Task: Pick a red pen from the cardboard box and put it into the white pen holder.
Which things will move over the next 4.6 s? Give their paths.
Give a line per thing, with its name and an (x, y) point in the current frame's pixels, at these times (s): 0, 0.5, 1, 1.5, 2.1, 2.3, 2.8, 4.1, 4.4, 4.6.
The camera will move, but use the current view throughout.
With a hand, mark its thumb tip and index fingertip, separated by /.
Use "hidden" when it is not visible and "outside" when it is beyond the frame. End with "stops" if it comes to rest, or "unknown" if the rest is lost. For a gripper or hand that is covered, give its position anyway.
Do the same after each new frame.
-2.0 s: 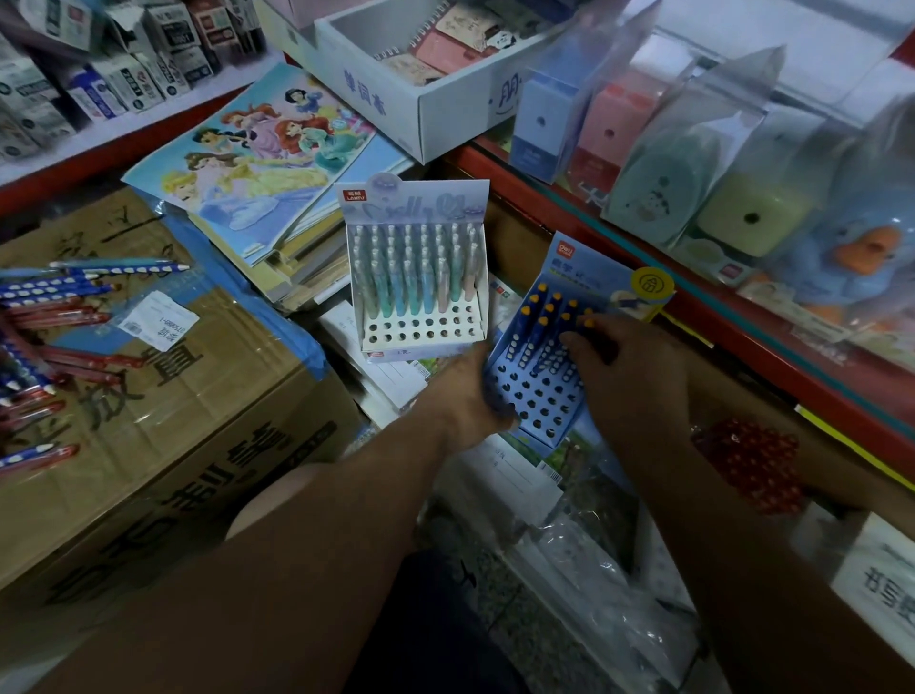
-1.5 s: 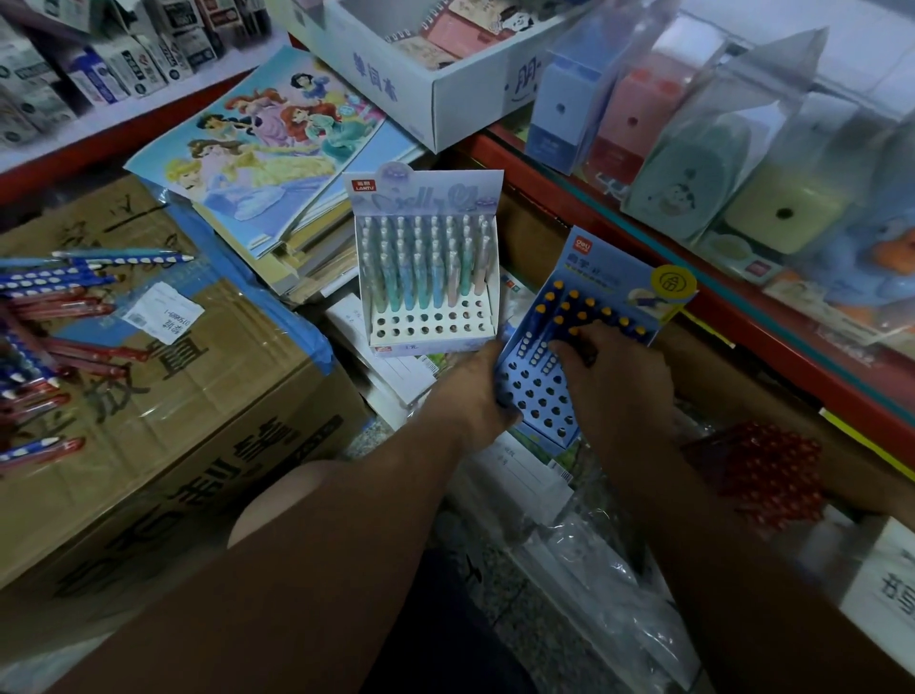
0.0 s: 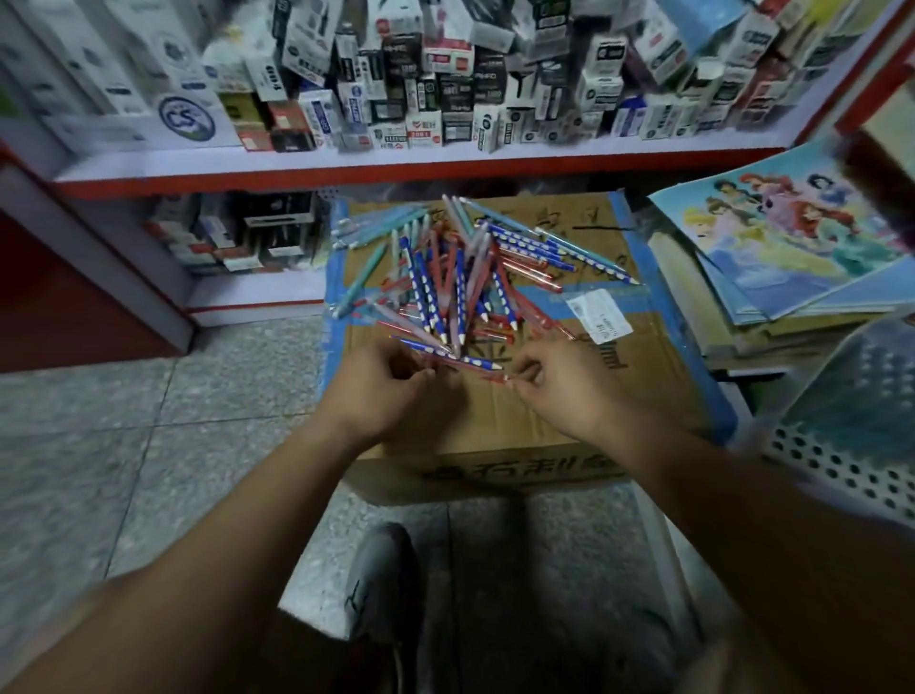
red pen: (460, 368) (474, 367) (463, 366) (482, 349) (513, 370) (493, 384) (471, 370) (459, 371) stops
red pen: (540, 315) (540, 315) (540, 315) (566, 304) (532, 368) (511, 376) (485, 363) (471, 363) stops
red pen: hidden hidden (533, 322) (533, 322) (534, 319) (534, 319) (535, 317) (479, 363) stops
red pen: hidden hidden hidden hidden hidden hidden (511, 283) (521, 304) (530, 304) (549, 290)
left hand: (431, 372)/(422, 378) (442, 359)/(446, 342) (466, 373)/(472, 359) (487, 358)/(499, 350) (530, 390)/(528, 378) (513, 393)/(519, 381) (490, 374)/(494, 367) stops
right hand: (511, 381)/(508, 377) (506, 366)/(510, 357) (566, 323)/(571, 320) (588, 315)/(594, 315) (535, 304)/(526, 299) (532, 309)/(528, 310) (561, 344)/(566, 343) (534, 326)/(544, 322) (546, 322)/(560, 327) (578, 300)/(587, 299)

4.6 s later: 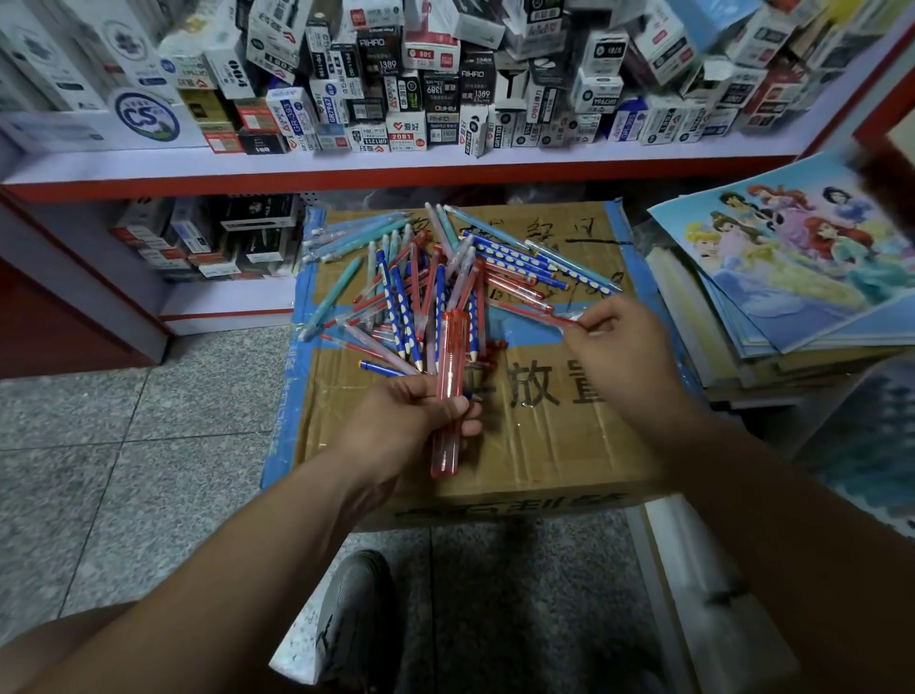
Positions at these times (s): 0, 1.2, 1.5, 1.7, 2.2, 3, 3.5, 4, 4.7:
red pen: (442, 393) (465, 402) (452, 393) (453, 391) (474, 389) outside outside outside outside
red pen: (449, 393) (472, 403) (461, 393) (462, 392) (484, 390) outside outside outside outside
red pen: (457, 393) (482, 403) (470, 393) (471, 392) (493, 390) outside outside outside outside
red pen: (536, 315) (492, 406) (478, 396) (479, 395) (502, 391) outside outside outside outside
red pen: (515, 293) (515, 293) (518, 293) (517, 297) (536, 309) outside hidden hidden outside
left hand: (460, 407)/(468, 406) (492, 422)/(496, 408) (481, 407)/(487, 393) (483, 408)/(486, 394) (503, 408)/(508, 394) outside outside outside outside
right hand: (568, 327)/(577, 326) (548, 305)/(548, 297) (535, 313)/(544, 304) (536, 314)/(547, 310) (568, 327)/(575, 321) outside unknown

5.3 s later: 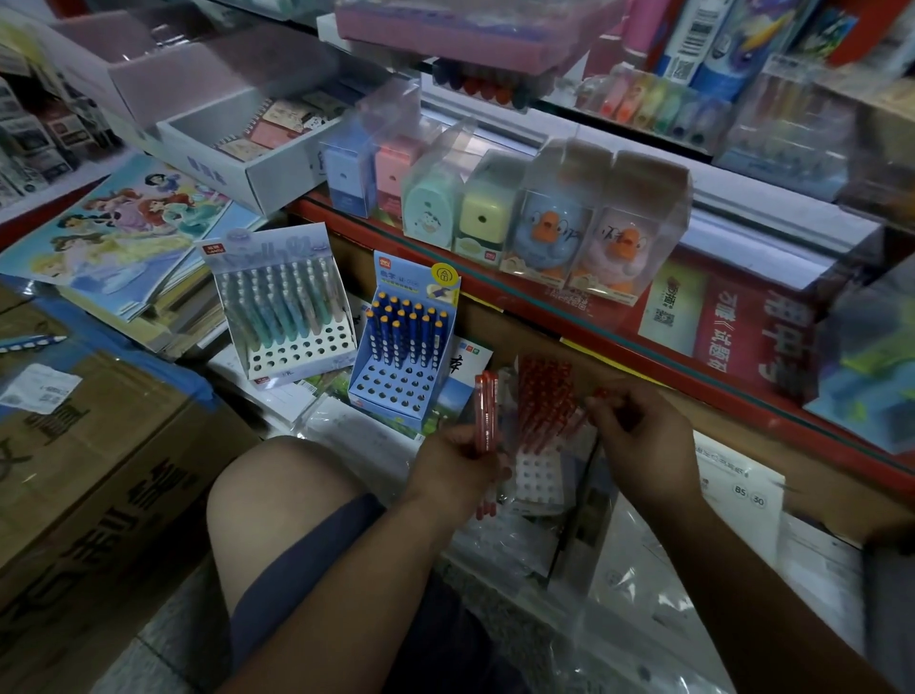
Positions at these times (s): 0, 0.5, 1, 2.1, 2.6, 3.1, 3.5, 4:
red pen: (482, 436) (482, 441) (482, 442) (500, 442) (466, 437) (474, 420) (518, 436) (491, 420)
red pen: (488, 436) (488, 441) (488, 442) (508, 439) (473, 437) (486, 417) (535, 423) (549, 432)
red pen: (493, 436) (495, 441) (495, 442) (540, 428) (544, 433) (535, 440) hidden hidden
red pen: (575, 421) (564, 426) (557, 432) hidden hidden hidden hidden hidden
left hand: (502, 462)/(510, 446) (504, 459)/(508, 442) (505, 461)/(509, 444) (515, 469)/(529, 458) (490, 451)/(485, 441) (488, 451)/(488, 436) (518, 464)/(540, 460) (494, 449)/(492, 440)
right hand: (593, 401)/(595, 392) (586, 409)/(586, 402) (576, 414)/(570, 423) (562, 396)/(566, 385) (546, 427)/(547, 414) (534, 437)/(544, 426) (548, 389)/(542, 387) (560, 418)/(558, 413)

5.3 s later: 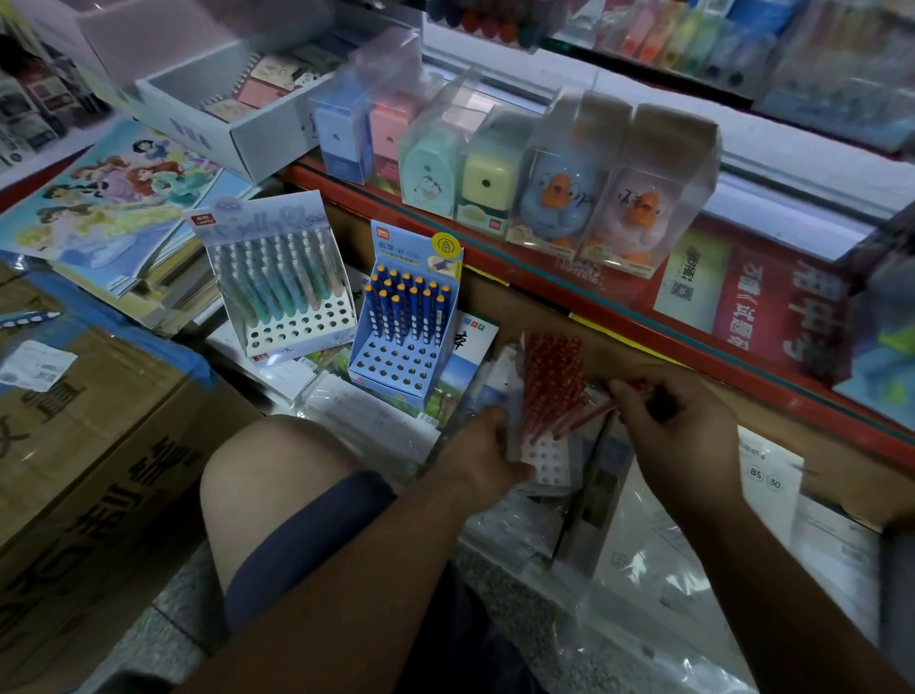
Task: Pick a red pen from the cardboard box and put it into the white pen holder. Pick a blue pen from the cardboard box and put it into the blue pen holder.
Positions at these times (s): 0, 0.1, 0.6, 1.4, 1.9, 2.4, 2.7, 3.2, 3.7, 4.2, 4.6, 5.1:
red pen: (598, 411) (589, 418) (572, 418) (549, 421) hidden hidden hidden hidden hidden hidden hidden hidden
blue spotted pen: (27, 321) (27, 321) (27, 321) (27, 321) (27, 321) (27, 321) (27, 321) (5, 330) outside outside outside outside
left hand: (534, 467)/(516, 427) (533, 479)/(522, 436) (535, 471)/(528, 433) (507, 443)/(497, 417) (52, 334)/(46, 337) outside outside outside outside outside outside outside
right hand: (617, 386)/(618, 378) (601, 397)/(603, 390) (583, 402)/(582, 389) (560, 405)/(561, 401) (170, 360)/(173, 356) (1, 366)/outside (16, 322)/(14, 309) (31, 327)/(34, 327) outside outside outside outside

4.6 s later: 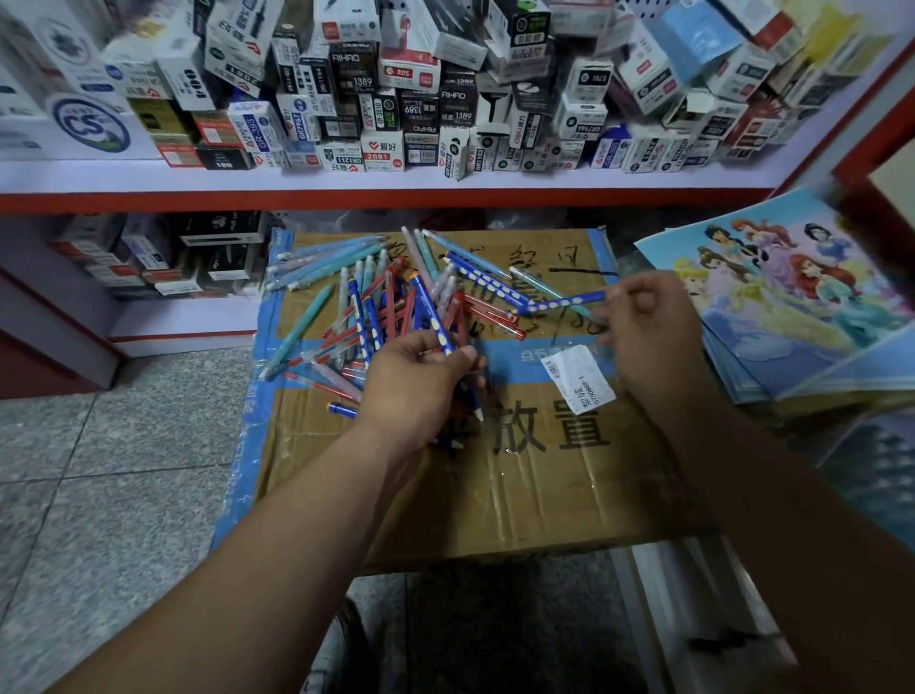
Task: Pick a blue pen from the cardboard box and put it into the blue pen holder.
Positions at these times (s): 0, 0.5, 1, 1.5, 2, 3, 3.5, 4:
blue spotted pen: (448, 348) (485, 387) (450, 362) (456, 355) (496, 381) (430, 360) (351, 359) (307, 377)
blue spotted pen: (566, 302) (500, 387) (461, 358) (465, 354) (504, 380) (439, 357) (355, 361) (304, 381)
blue spotted pen: (489, 282) (489, 282) (493, 285) (536, 294) (485, 375) (450, 356) (367, 359) (317, 377)
blue spotted pen: hidden hidden (478, 271) (478, 271) (478, 271) (507, 277) (378, 360) (322, 380)
blue spotted pen: hidden (417, 325) (417, 325) (417, 325) (417, 325) (417, 325) (417, 325) (415, 355)
left hand: (469, 351)/(470, 355) (504, 395)/(509, 396) (467, 370)/(471, 377) (477, 361)/(481, 361) (506, 391)/(507, 385) (454, 370)/(464, 360) (381, 363)/(390, 356) (334, 385)/(341, 374)
right hand: (614, 285)/(615, 289) (499, 301)/(502, 305) (526, 314)/(532, 311) (586, 282)/(587, 281) (496, 301)/(487, 295) (548, 307)/(539, 301) (423, 403)/(416, 396) (403, 355)/(423, 353)

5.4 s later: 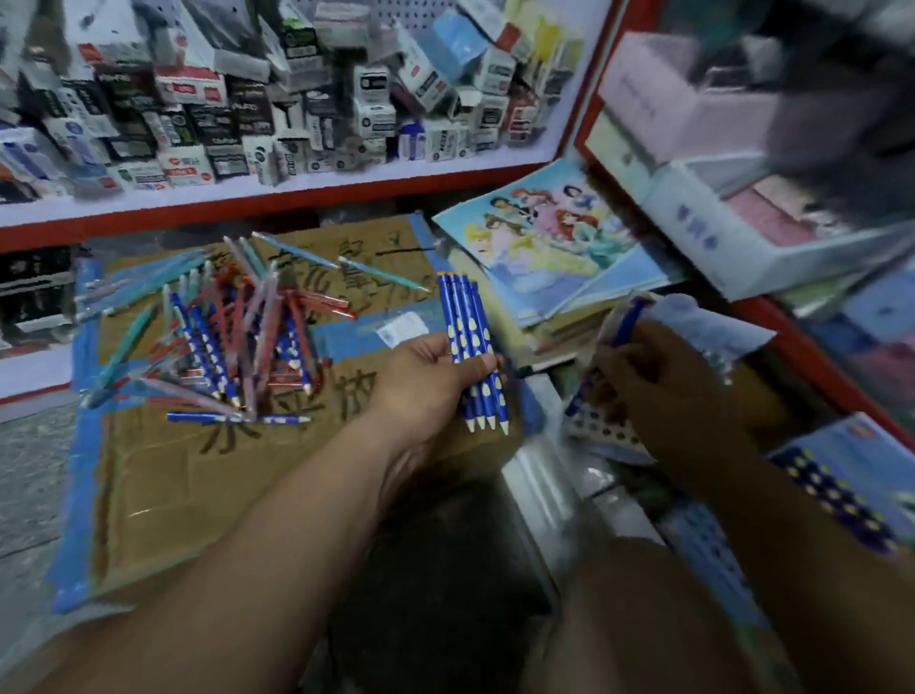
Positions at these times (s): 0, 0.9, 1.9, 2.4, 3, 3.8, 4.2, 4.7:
blue spotted pen: (456, 352) (727, 483) (737, 503) (783, 542) (758, 538) (757, 534) (784, 554) (764, 535)
blue spotted pen: (466, 352) (739, 486) (749, 508) (796, 547) (771, 544) (769, 540) (799, 562) (776, 540)
blue spotted pen: (476, 352) (751, 489) (761, 513) (809, 555) (784, 550) (782, 545) (822, 574) (910, 567)
blue spotted pen: (489, 356) (814, 515) (825, 539) (909, 598) outside (877, 563) hidden hidden
blue spotted pen: (606, 356) (875, 559) (805, 533) hidden hidden hidden hidden hidden
left hand: (489, 367)/(490, 360) (768, 517)/(763, 499) (773, 537)/(770, 519) (814, 590)/(823, 567) (795, 575)/(783, 557) (795, 578)/(785, 555) (817, 603)/(821, 580) (791, 570)/(790, 551)
right hand: (594, 351)/(598, 357) (889, 555)/(889, 561) (821, 525)/(821, 545) (888, 536)/(897, 535) outside (851, 544)/(837, 548) (878, 543)/(868, 541) outside

